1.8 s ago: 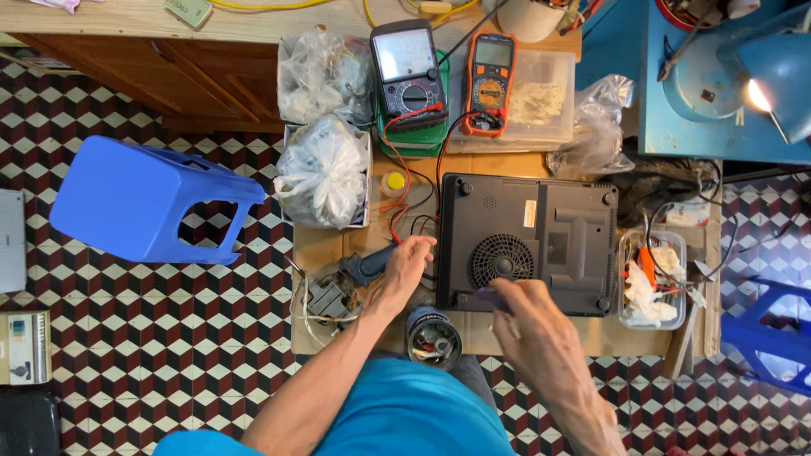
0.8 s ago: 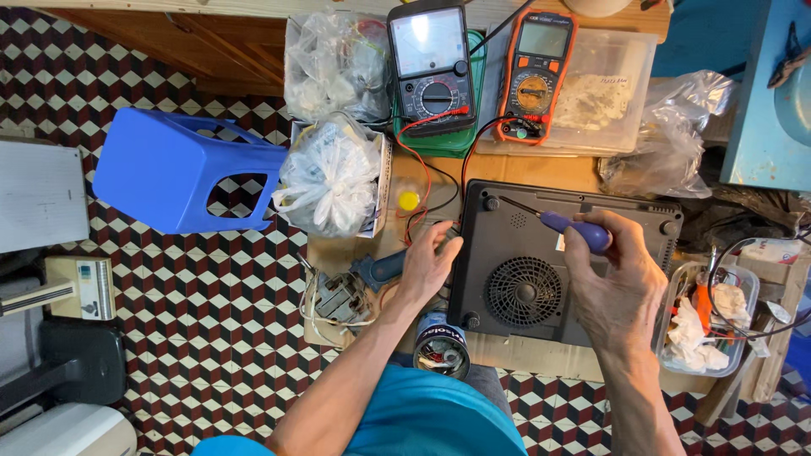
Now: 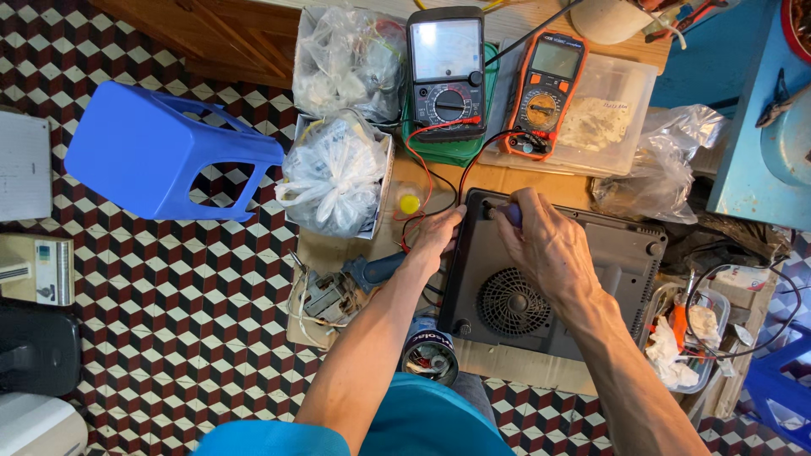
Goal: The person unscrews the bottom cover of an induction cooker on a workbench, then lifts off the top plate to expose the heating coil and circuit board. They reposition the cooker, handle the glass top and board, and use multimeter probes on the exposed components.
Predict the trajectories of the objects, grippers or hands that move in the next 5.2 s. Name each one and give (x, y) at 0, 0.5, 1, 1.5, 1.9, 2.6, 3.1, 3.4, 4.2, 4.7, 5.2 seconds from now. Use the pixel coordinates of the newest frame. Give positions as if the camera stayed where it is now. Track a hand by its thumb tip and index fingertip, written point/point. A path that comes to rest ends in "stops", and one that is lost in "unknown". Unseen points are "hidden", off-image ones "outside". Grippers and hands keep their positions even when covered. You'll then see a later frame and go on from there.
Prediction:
purple-handled screwdriver: (511, 213) (497, 247) (657, 425) (676, 448) outside outside (588, 448) (591, 427) (552, 409) (546, 401) (627, 442)
black induction cooker base with fan and coil: (550, 277) (550, 277) (550, 277) (550, 277) (550, 289) (552, 297) (552, 293) (549, 289) (543, 296) (538, 277) (538, 277)
left hand: (466, 205)/(465, 203) (460, 215)/(456, 209) (465, 297)/(447, 265) (473, 225)/(461, 200) (484, 228)/(472, 208) (485, 238)/(475, 223) (487, 233)/(477, 219) (479, 229)/(468, 216) (586, 382)/(600, 375) (584, 375)/(587, 373) (598, 289)/(609, 252)
right hand: (496, 219)/(516, 204) (500, 264)/(519, 249) (689, 406)/(687, 397) (590, 348)/(608, 358) (595, 358)/(619, 359) (603, 369)/(610, 365) (608, 370)/(604, 363) (618, 376)/(604, 365) (584, 372)/(570, 360) (579, 364)/(567, 355) (622, 426)/(627, 403)

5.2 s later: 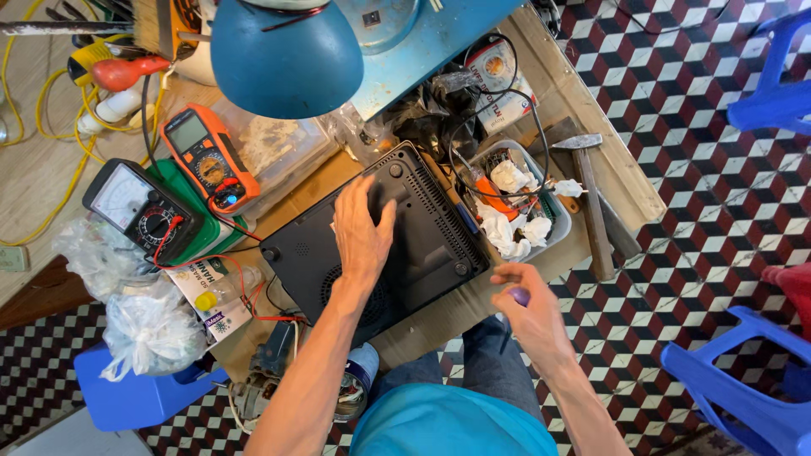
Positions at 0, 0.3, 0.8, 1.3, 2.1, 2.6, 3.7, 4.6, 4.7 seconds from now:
purple-handled screwdriver: (514, 307) (500, 206) (471, 188) (440, 195) (397, 189) (395, 187) (384, 190) (408, 177) (412, 172)
left hand: (396, 208)/(369, 177) (421, 286)/(361, 223) (426, 290)/(364, 225) (429, 279)/(365, 212) (456, 183)/(423, 167) (428, 161)/(418, 163) (438, 165)/(430, 164) (443, 166)/(429, 167) (448, 171)/(426, 169)
right hand: (495, 298)/(496, 272) (510, 177)/(517, 169) (469, 165)/(478, 160) (446, 203)/(456, 184) (428, 184)/(398, 174) (403, 178)/(412, 152) (400, 182)/(386, 162) (423, 171)/(405, 150) (428, 160)/(417, 144)

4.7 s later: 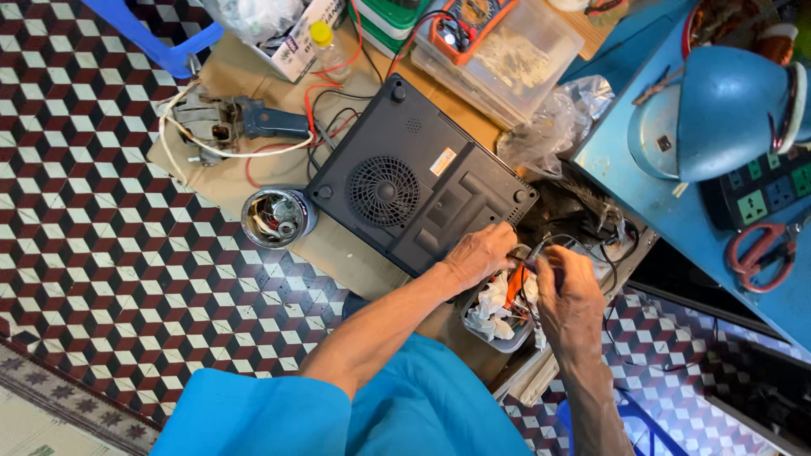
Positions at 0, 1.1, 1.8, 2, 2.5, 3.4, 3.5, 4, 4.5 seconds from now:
purple-handled screwdriver: (535, 262) (559, 332) (511, 351) (525, 334) stops
black induction cooker base with fan and coil: (421, 184) (421, 184) (421, 184) (421, 184) (429, 213) (432, 215) (434, 215) stops
left hand: (509, 266)/(507, 248) (346, 114)/(346, 118) (370, 185)/(356, 149) (366, 184)/(349, 150) (377, 173)/(356, 142) (398, 134)/(399, 105) (400, 134)/(399, 114) (393, 140)/(390, 122) (390, 142)/(387, 122)
right hand: (541, 266)/(550, 251) (564, 357)/(553, 335) (499, 361)/(512, 353) (514, 337)/(531, 331) (484, 263)/(497, 263) (445, 305)/(456, 309) (445, 305)/(456, 311) (442, 310)/(451, 316) (519, 239)/(532, 244)

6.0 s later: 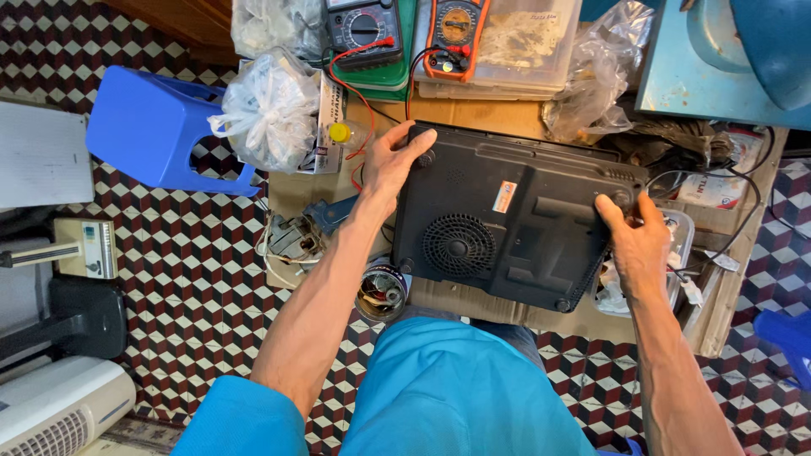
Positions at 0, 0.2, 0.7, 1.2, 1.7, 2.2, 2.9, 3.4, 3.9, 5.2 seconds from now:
purple-handled screwdriver: (665, 292) (665, 292) (665, 292) (665, 292) (665, 292) (665, 292) (665, 292) (664, 287) (663, 283) (454, 332)
black induction cooker base with fan and coil: (513, 218) (510, 214) (508, 214) (516, 208) (515, 211) (512, 205) (506, 204) (504, 203) (507, 214) (507, 214)
left hand: (431, 137)/(419, 123) (429, 128)/(424, 124) (436, 116)/(428, 121) (435, 110)/(427, 119) (436, 114)/(425, 122) (441, 109)/(424, 117) (434, 110)/(424, 123) (408, 130)/(408, 129) (409, 238)/(391, 226) (450, 177)/(435, 186)
right hand: (599, 201)/(615, 202) (594, 184)/(606, 180) (595, 172)/(599, 182) (604, 162)/(614, 166) (599, 160)/(612, 166) (594, 155)/(612, 167) (590, 157)/(603, 164) (593, 159)/(604, 174) (665, 296)/(691, 295) (450, 348)/(464, 343)

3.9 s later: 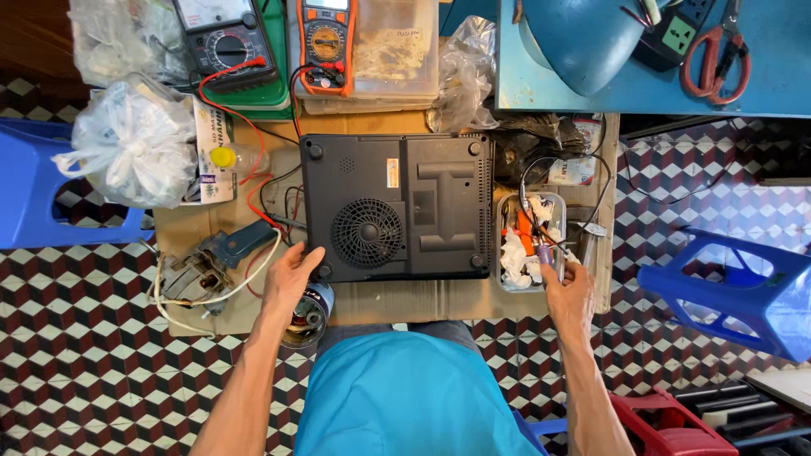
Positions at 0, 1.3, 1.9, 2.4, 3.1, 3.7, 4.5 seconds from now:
purple-handled screwdriver: (545, 255) (352, 342) (397, 363) (474, 365) (521, 241) (528, 274) (528, 274)
left hand: (319, 252)/(301, 244) (347, 187)/(336, 197) (348, 178)/(332, 188) (342, 172)/(339, 186) (325, 174)/(309, 185) (321, 173)/(319, 196) (315, 182)/(316, 198)
right hand: (547, 265)/(567, 261) (365, 348)/(379, 340) (418, 365)/(419, 362) (471, 376)/(466, 363) (510, 244)/(521, 230) (485, 184)/(483, 194) (511, 173)/(499, 203)

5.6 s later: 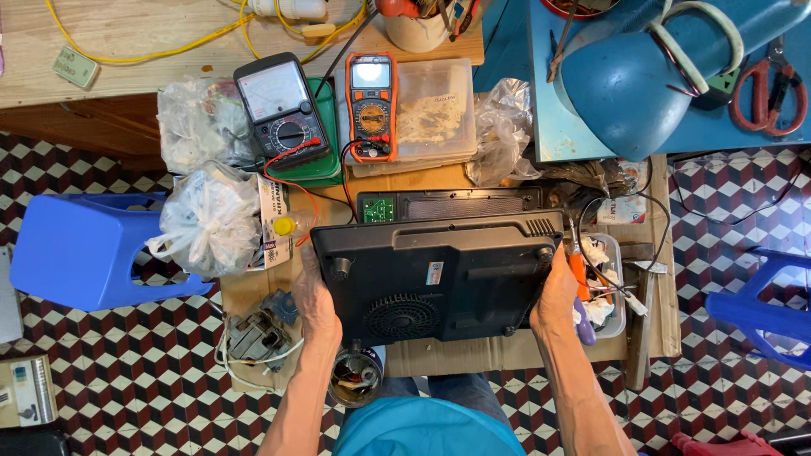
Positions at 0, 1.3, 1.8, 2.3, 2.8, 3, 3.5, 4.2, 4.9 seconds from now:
black induction cooker base with fan and coil: (437, 276) (452, 256) (448, 204) (442, 196) (452, 195) (460, 185) (406, 179) (347, 220) (387, 271)
glass top plate with green circuit board: (450, 208) (450, 208) (450, 208) (450, 208) (450, 208) (450, 208) (461, 258) (466, 259) (570, 277)
left hand: (304, 251)/(337, 251) (341, 236)/(348, 222) (329, 204)/(335, 202) (356, 221)/(330, 179) (437, 213)/(436, 169) (445, 199)/(442, 157) (391, 179)/(376, 141) (287, 215)/(268, 194) (317, 272)/(318, 266)
right hand: (561, 242)/(544, 233) (550, 224)/(540, 225) (571, 177)/(570, 171) (558, 167)/(554, 167) (583, 229)/(557, 226) (491, 302)/(484, 318) (490, 298)/(488, 298) (483, 293)/(488, 286) (641, 254)/(635, 243)

